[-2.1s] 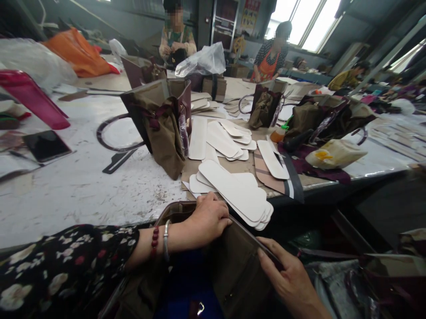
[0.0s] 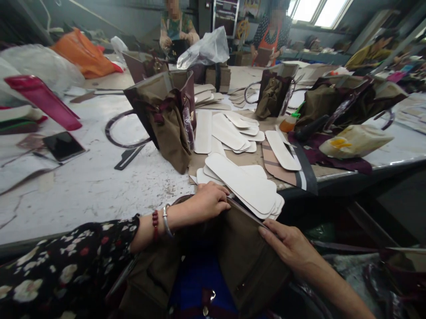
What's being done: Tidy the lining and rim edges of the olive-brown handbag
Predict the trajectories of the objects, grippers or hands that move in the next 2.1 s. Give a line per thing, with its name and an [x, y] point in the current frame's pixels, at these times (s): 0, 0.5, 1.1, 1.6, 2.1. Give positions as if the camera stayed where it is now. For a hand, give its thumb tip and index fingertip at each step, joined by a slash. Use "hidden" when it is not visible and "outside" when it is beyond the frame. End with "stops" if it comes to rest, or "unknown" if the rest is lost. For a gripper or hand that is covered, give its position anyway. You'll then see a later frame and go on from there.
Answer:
olive-brown handbag with maroon trim: [206, 261] [208, 258] [210, 259] [207, 228] [207, 254]
left hand: [229, 207]/[228, 211] [226, 202]/[221, 210] [228, 201]/[224, 209] [224, 199]/[223, 205] [218, 200]/[215, 206]
right hand: [260, 229]/[263, 241] [260, 228]/[261, 238] [259, 227]/[264, 239] [236, 202]/[236, 209] [234, 203]/[236, 213]

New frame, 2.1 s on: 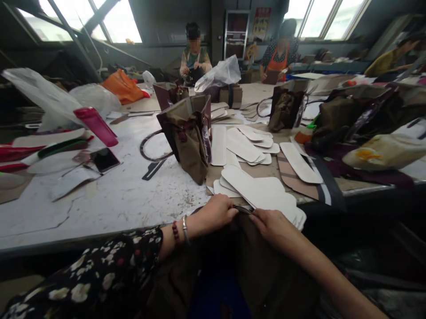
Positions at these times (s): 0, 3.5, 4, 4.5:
olive-brown handbag with maroon trim: [226, 266] hidden outside outside

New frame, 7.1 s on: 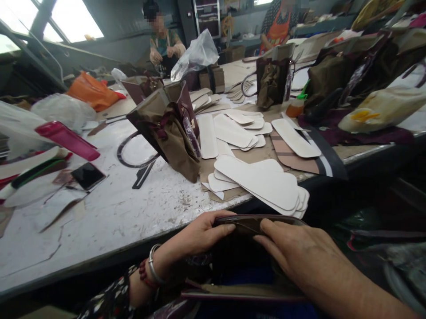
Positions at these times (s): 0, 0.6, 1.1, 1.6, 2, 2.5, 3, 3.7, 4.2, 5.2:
olive-brown handbag with maroon trim: [243, 268] [234, 256] [235, 260] [235, 264] [233, 265] [234, 264] [241, 268] [243, 271] [250, 269] [248, 262]
left hand: [236, 228]/[244, 219] [233, 220]/[240, 216] [240, 225]/[239, 226] [238, 224]/[242, 226] [240, 222]/[241, 225] [240, 221]/[241, 227] [246, 223]/[244, 232] [254, 234]/[251, 236] [257, 229]/[251, 238] [257, 231]/[248, 238]
right hand: [265, 237]/[268, 243] [258, 222]/[262, 232] [261, 220]/[266, 231] [262, 221]/[265, 232] [260, 221]/[265, 231] [260, 219]/[265, 229] [267, 221]/[274, 231] [271, 228]/[271, 233] [282, 245]/[284, 242] [283, 227]/[279, 223]

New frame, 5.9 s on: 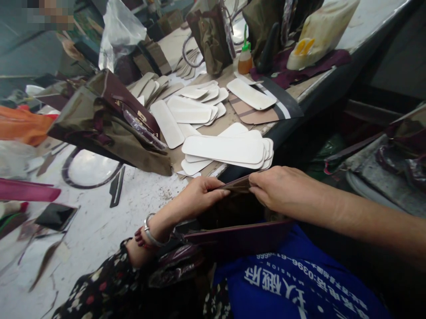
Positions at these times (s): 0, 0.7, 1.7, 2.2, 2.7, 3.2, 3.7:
olive-brown handbag with maroon trim: [234, 226] [235, 223] [234, 225] [239, 224] stops
left hand: [229, 193]/[228, 200] [233, 192]/[237, 191] [233, 192]/[234, 199] [245, 192]/[246, 195] [243, 186]/[244, 193] stops
right hand: [253, 186]/[259, 192] [253, 178]/[259, 180] [253, 180]/[253, 181] unknown

